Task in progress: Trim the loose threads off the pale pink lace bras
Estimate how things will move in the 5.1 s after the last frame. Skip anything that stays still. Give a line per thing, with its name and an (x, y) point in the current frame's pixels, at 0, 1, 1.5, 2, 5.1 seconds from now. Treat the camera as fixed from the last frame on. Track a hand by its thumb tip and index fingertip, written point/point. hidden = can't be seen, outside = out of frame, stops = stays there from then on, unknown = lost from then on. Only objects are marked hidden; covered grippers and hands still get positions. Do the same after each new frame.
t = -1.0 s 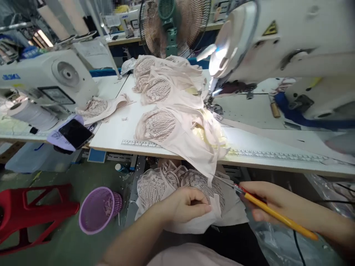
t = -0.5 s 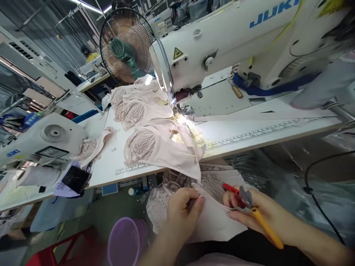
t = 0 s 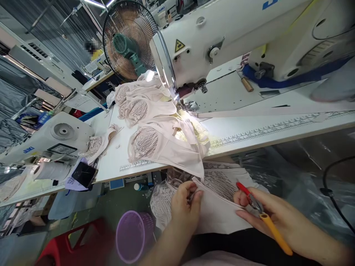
scissors with orange and red handles: (262, 214) hidden hidden hidden (268, 220)
pale pink lace bra: (211, 214) (208, 218) (223, 224) (212, 227) (214, 233)
left hand: (198, 192)/(196, 186) (194, 198)/(191, 201) (227, 211)/(228, 215) (220, 206)/(211, 208) (242, 211)/(232, 213)

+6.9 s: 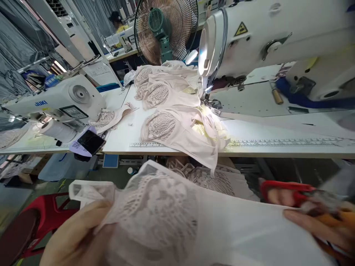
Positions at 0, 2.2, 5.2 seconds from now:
scissors with orange and red handles: (316, 207) hidden (281, 216)
pale pink lace bra: (179, 133) (208, 214) (233, 201)

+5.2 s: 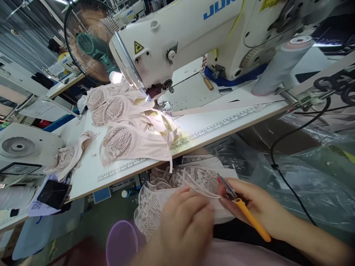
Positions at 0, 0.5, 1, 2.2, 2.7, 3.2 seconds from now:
scissors with orange and red handles: (239, 201) (233, 201) (228, 200) hidden (224, 199) (218, 201)
pale pink lace bra: (202, 203) (199, 215) (199, 215) (190, 218) (187, 215) (187, 213)
left hand: (203, 211)/(213, 199) (201, 195)/(203, 205) (209, 199)/(199, 202) (199, 197)/(193, 202) (198, 198)/(193, 199) (193, 192)/(190, 194)
right hand: (214, 198)/(230, 205) (213, 208)/(218, 203) (224, 219)/(214, 204) unknown

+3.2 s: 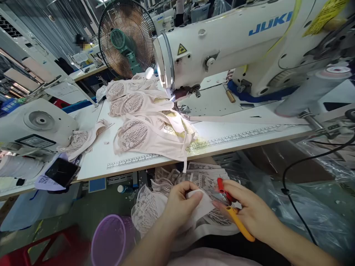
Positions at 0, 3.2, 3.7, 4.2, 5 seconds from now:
scissors with orange and red handles: (229, 208) (255, 206) (213, 191) (219, 195) (217, 191)
pale pink lace bra: (150, 137) (202, 222) (200, 223) (191, 224) (188, 230)
left hand: (204, 194)/(200, 196) (195, 201)/(200, 206) (191, 205)/(195, 206) (185, 207)/(191, 210) (186, 212)/(187, 220)
right hand: (214, 199)/(224, 208) (248, 221)/(229, 198) (215, 210)/(225, 204) (212, 211)/(231, 199) (217, 218)/(220, 200)

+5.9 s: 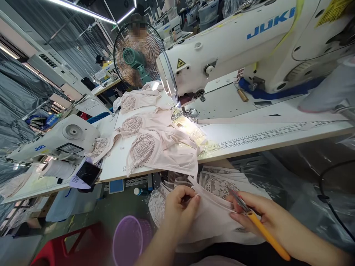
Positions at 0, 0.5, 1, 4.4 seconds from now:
scissors with orange and red handles: (249, 213) hidden hidden (293, 227)
pale pink lace bra: (208, 220) (210, 221) (210, 224) (240, 230)
left hand: (196, 197)/(195, 201) (201, 196)/(194, 192) (202, 200)/(196, 208) (251, 205)/(240, 215)

